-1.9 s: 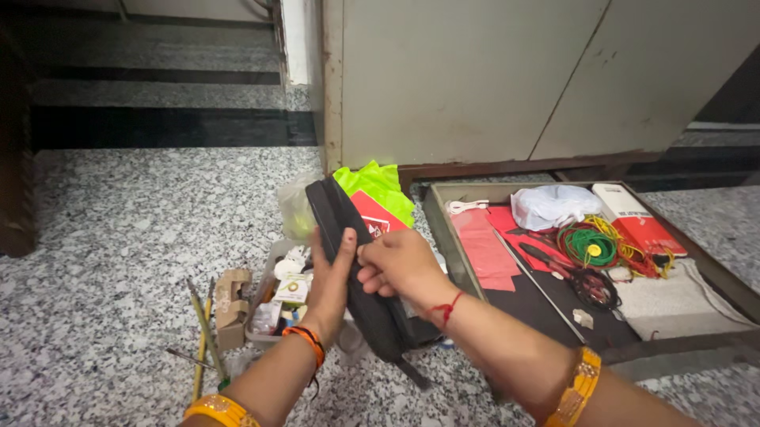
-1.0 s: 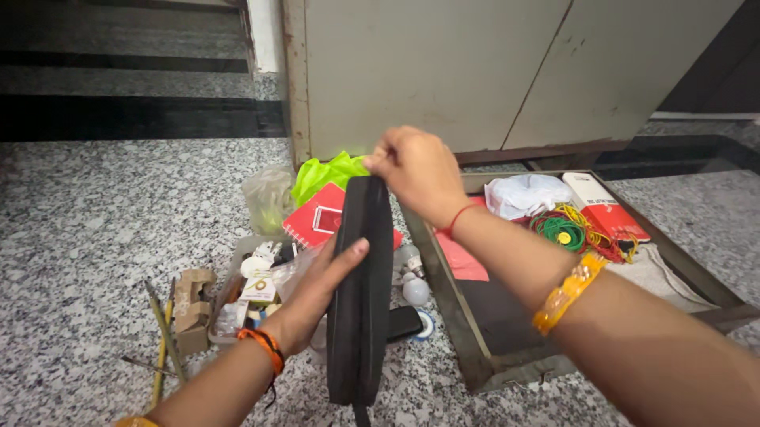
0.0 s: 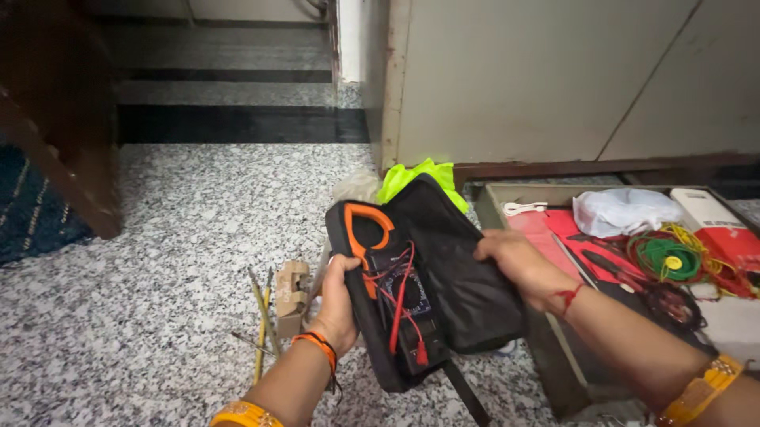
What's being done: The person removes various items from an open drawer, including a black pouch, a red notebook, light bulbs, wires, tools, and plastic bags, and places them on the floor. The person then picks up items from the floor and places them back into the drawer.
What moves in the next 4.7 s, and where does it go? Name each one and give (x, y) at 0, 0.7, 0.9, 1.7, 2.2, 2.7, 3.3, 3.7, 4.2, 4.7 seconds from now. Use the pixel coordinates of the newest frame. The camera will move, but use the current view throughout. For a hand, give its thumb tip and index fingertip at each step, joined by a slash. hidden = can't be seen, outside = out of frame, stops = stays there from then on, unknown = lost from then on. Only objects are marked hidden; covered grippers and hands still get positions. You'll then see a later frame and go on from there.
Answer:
black zippered clamp meter case: (422, 285) (236, 264) (163, 309) (156, 361) (206, 340) (206, 340) (206, 340) (206, 340) (206, 340) hidden
long thin silver rods: (619, 308) (619, 308) (619, 308) (619, 308) (619, 308) (619, 308) (627, 271) (634, 249) (425, 273) (391, 265)
left hand: (352, 261)/(374, 261) (174, 253)/(198, 259) (92, 322)/(121, 326) (152, 351)/(141, 352) (393, 273)/(387, 270) (600, 314)/(607, 307) (583, 318)/(593, 311) (594, 278)/(617, 256) (428, 293)/(441, 277) (463, 290)/(477, 272)
right hand: (475, 253)/(467, 255) (294, 227)/(300, 211) (235, 242)/(239, 233) (199, 316)/(228, 281) (442, 315)/(440, 284) (620, 329)/(633, 318) (610, 319)/(614, 311) (636, 279)/(642, 284) (471, 313)/(462, 299) (497, 293)/(488, 279)

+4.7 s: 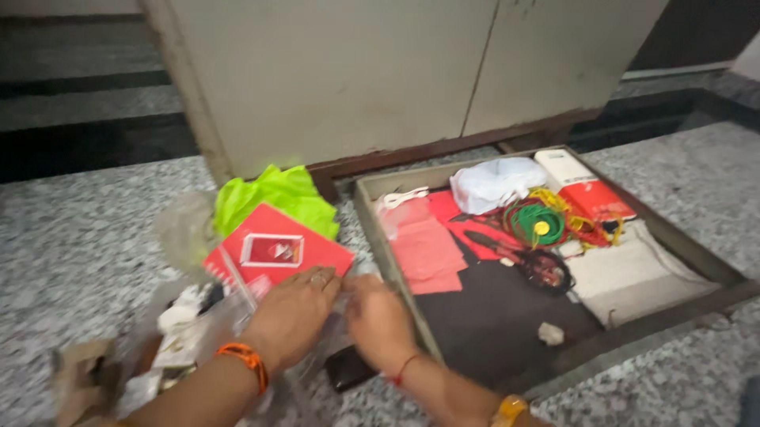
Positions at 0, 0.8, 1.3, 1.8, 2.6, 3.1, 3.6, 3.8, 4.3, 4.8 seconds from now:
small clear plastic wrapper: (395, 217) (393, 211) (407, 219) (342, 191) (351, 221) stops
small white cable: (405, 197) (405, 197) (405, 197) (405, 197) (428, 214) (381, 238) hidden hidden hidden hidden
folded pink bags: (424, 249) (424, 249) (424, 249) (424, 249) (424, 249) (424, 249) (424, 249) (424, 249) (425, 234) (422, 232)
left hand: (315, 310)/(331, 281) (409, 256)/(397, 213) (408, 215)/(411, 191) (404, 224)/(382, 210) (404, 242)/(387, 211) (335, 247)/(342, 226) (390, 279)/(401, 259) (419, 281)/(414, 268) (425, 280)/(420, 255) (426, 291)/(413, 258)
right hand: (358, 303)/(346, 288) (389, 227)/(384, 212) (419, 210)/(415, 209) (412, 231)/(409, 218) (413, 238)/(416, 227) (380, 284)/(376, 264) (422, 282)/(423, 272) (436, 291)/(437, 268) (424, 288)/(423, 271) (414, 276)/(411, 262)

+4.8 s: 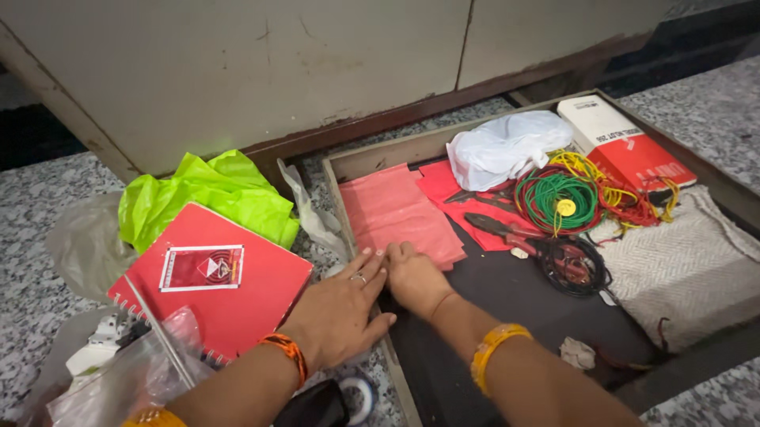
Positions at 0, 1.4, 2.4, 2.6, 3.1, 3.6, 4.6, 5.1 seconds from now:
folded pink bags: (400, 219) outside outside stops
coiled black cable: (572, 263) (572, 263) (572, 263) (572, 263) (591, 256) (595, 263) (278, 358) outside
yellow cylindrical capacitor: (565, 208) (565, 208) (565, 208) (565, 208) (565, 208) (565, 208) (419, 397) outside
left hand: (390, 320)/(376, 268) outside (227, 333)/(246, 303) (405, 310)/(427, 277) (507, 311)/(532, 286) (502, 311)/(525, 287) (260, 329)/(237, 288) outside/(179, 417)
right hand: (391, 278)/(387, 259) outside (263, 349)/(251, 316) (449, 328)/(446, 292) (550, 288)/(558, 272) (561, 269)/(568, 250) (308, 290)/(300, 273) (242, 407)/(235, 394)

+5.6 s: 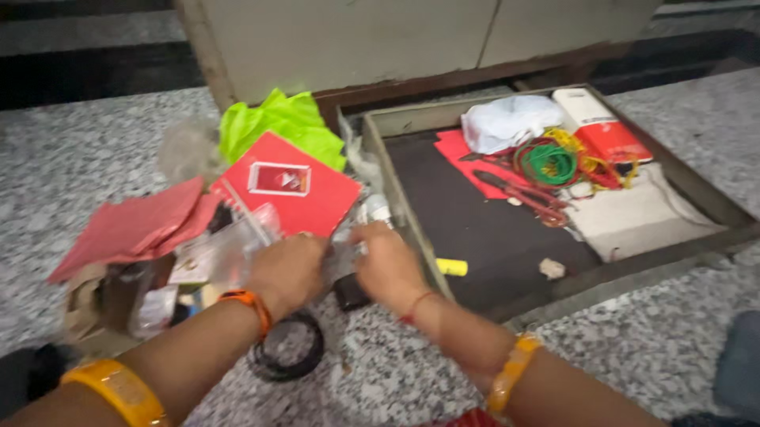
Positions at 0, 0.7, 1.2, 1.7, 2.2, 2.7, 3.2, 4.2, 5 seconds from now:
yellow cylindrical capacitor: (451, 267) (401, 220) (265, 358) outside outside hidden hidden hidden hidden
left hand: (313, 270)/(322, 258) (329, 265)/(339, 255) (250, 330)/(251, 323) (454, 275)/(462, 268) (640, 285)/(626, 263) (597, 205)/(617, 179) (519, 151)/(529, 145) (520, 109)/(523, 104) (489, 122)/(489, 118)
right hand: (367, 260)/(355, 243) (401, 239)/(409, 218) (293, 364)/(288, 352) (474, 313)/(477, 283) outside outside (611, 157)/(602, 122) (559, 172)/(563, 159) (522, 124)/(523, 125)

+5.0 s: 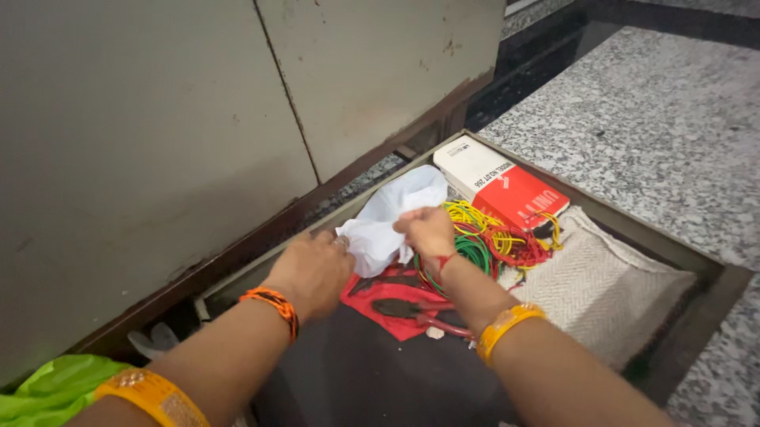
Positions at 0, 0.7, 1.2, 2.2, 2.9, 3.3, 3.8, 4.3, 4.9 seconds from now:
white plastic bag: (392, 219) (262, 423) hidden outside hidden hidden hidden outside outside
large red-handled pliers: (422, 316) (422, 316) (422, 316) (422, 316) (422, 316) (420, 293) (417, 291) (321, 365) outside
left hand: (334, 279)/(337, 265) (273, 312)/(275, 302) unknown
right hand: (397, 226)/(400, 225) (212, 292)/(221, 287) unknown

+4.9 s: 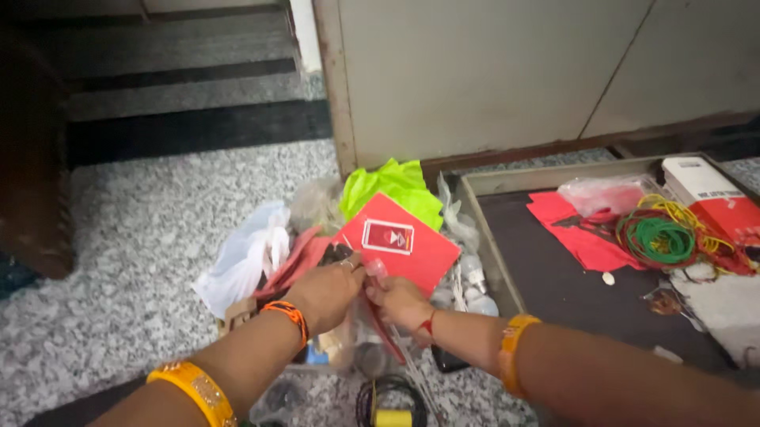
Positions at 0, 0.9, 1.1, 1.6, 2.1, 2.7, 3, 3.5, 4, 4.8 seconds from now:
large red-handled pliers: (374, 302) (402, 325) (402, 325) (402, 325) (402, 325) (402, 325) (402, 325) (402, 325) (402, 325) hidden
bundle of green, red and yellow wires: (669, 234) (669, 234) (669, 234) (680, 234) (662, 241) (672, 241) (702, 217) (619, 154) (275, 224) (158, 329)
left hand: (337, 298)/(357, 273) (458, 254)/(479, 239) (563, 247)/(576, 232) (662, 253)/(663, 247) (642, 255)/(648, 249) (641, 248)/(644, 239) (652, 232)/(655, 225) (619, 180)/(565, 145) (253, 229)/(253, 197) (152, 309)/(101, 323)
right hand: (365, 285)/(366, 296) (520, 264)/(519, 251) (611, 275)/(613, 258) (677, 242)/(726, 237) (666, 248)/(702, 235) (677, 248)/(714, 235) (718, 222)/(754, 197) (648, 157)/(675, 104) (296, 222)/(295, 164) (152, 329)/(164, 292)

